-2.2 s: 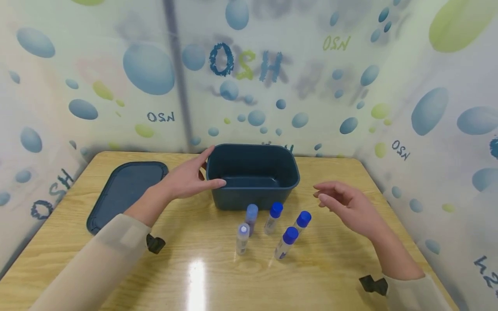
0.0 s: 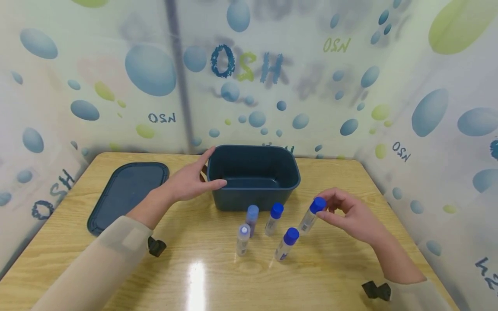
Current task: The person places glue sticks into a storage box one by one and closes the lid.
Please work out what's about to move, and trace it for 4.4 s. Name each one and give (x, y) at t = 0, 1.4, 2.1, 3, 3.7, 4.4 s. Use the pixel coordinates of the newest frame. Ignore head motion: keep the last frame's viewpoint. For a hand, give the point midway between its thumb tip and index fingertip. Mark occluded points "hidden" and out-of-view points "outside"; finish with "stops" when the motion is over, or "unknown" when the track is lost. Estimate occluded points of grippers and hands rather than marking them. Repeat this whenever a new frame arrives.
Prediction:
blue-capped clear glue stick: (311, 215) (320, 174) (298, 156) (268, 152) (254, 154) (243, 157)
right hand: (314, 208) (324, 164) (300, 144) (266, 141) (254, 144) (241, 148)

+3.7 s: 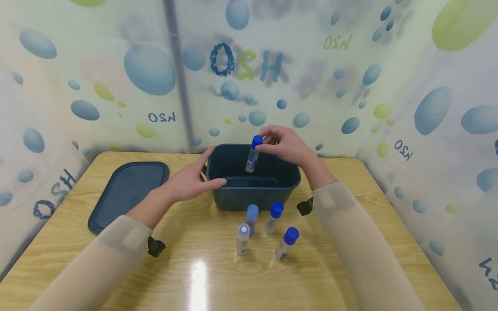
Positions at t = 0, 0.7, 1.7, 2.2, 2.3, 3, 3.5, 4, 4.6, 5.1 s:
blue-capped clear glue stick: (254, 154) (243, 156) (235, 168) stops
right hand: (254, 144) (240, 147) (233, 158) (231, 161) (231, 161) (232, 159) (234, 148) (251, 143) (277, 169) (294, 203)

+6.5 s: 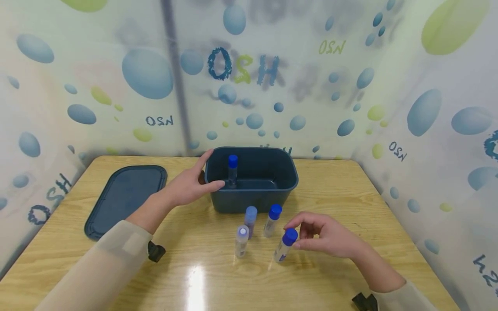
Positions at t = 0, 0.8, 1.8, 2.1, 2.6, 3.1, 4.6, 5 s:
blue-capped clear glue stick: (285, 244) (289, 246) (314, 224) (315, 205) (305, 181) (295, 161) (254, 160) (250, 162)
right hand: (287, 237) (291, 237) (317, 214) (317, 194) (307, 169) (298, 147) (251, 148) (247, 151)

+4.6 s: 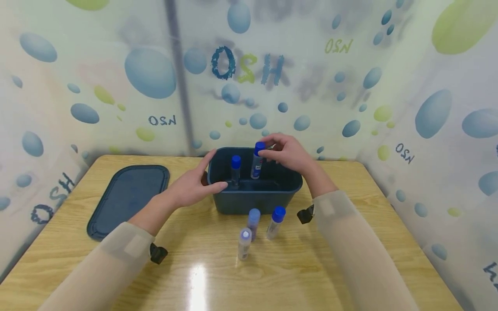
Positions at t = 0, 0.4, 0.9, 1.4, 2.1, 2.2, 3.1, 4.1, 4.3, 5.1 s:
blue-capped clear glue stick: (258, 161) (253, 163) (251, 167) stops
right hand: (254, 149) (250, 152) (248, 158) (247, 162) (247, 160) (247, 160) (248, 156) (265, 158) (273, 170) (292, 211)

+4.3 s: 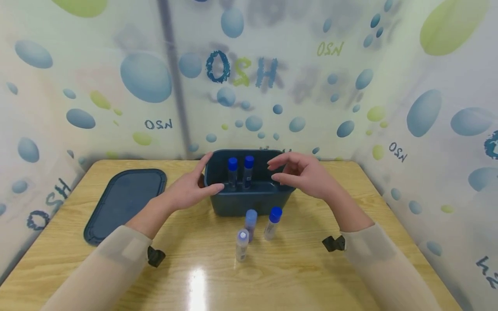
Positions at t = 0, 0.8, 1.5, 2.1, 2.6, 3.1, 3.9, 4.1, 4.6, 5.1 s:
blue-capped clear glue stick: (272, 224) (272, 224) (272, 224) (272, 223) (277, 225) (285, 223) (286, 193) (283, 181) (280, 161) (274, 162)
right hand: (268, 171) (288, 211) (278, 216) (269, 216) (272, 215) (283, 213) (286, 183) (284, 169) (279, 149) (272, 150)

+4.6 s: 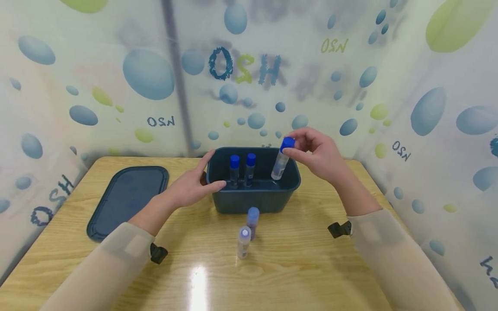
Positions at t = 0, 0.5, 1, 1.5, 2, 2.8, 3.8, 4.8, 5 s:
blue-capped clear glue stick: (282, 159) (277, 160) (273, 163) (270, 165) (267, 168) stops
right hand: (282, 147) (275, 148) (270, 151) (266, 153) (264, 157) (263, 160) (268, 154) (283, 179) (284, 189)

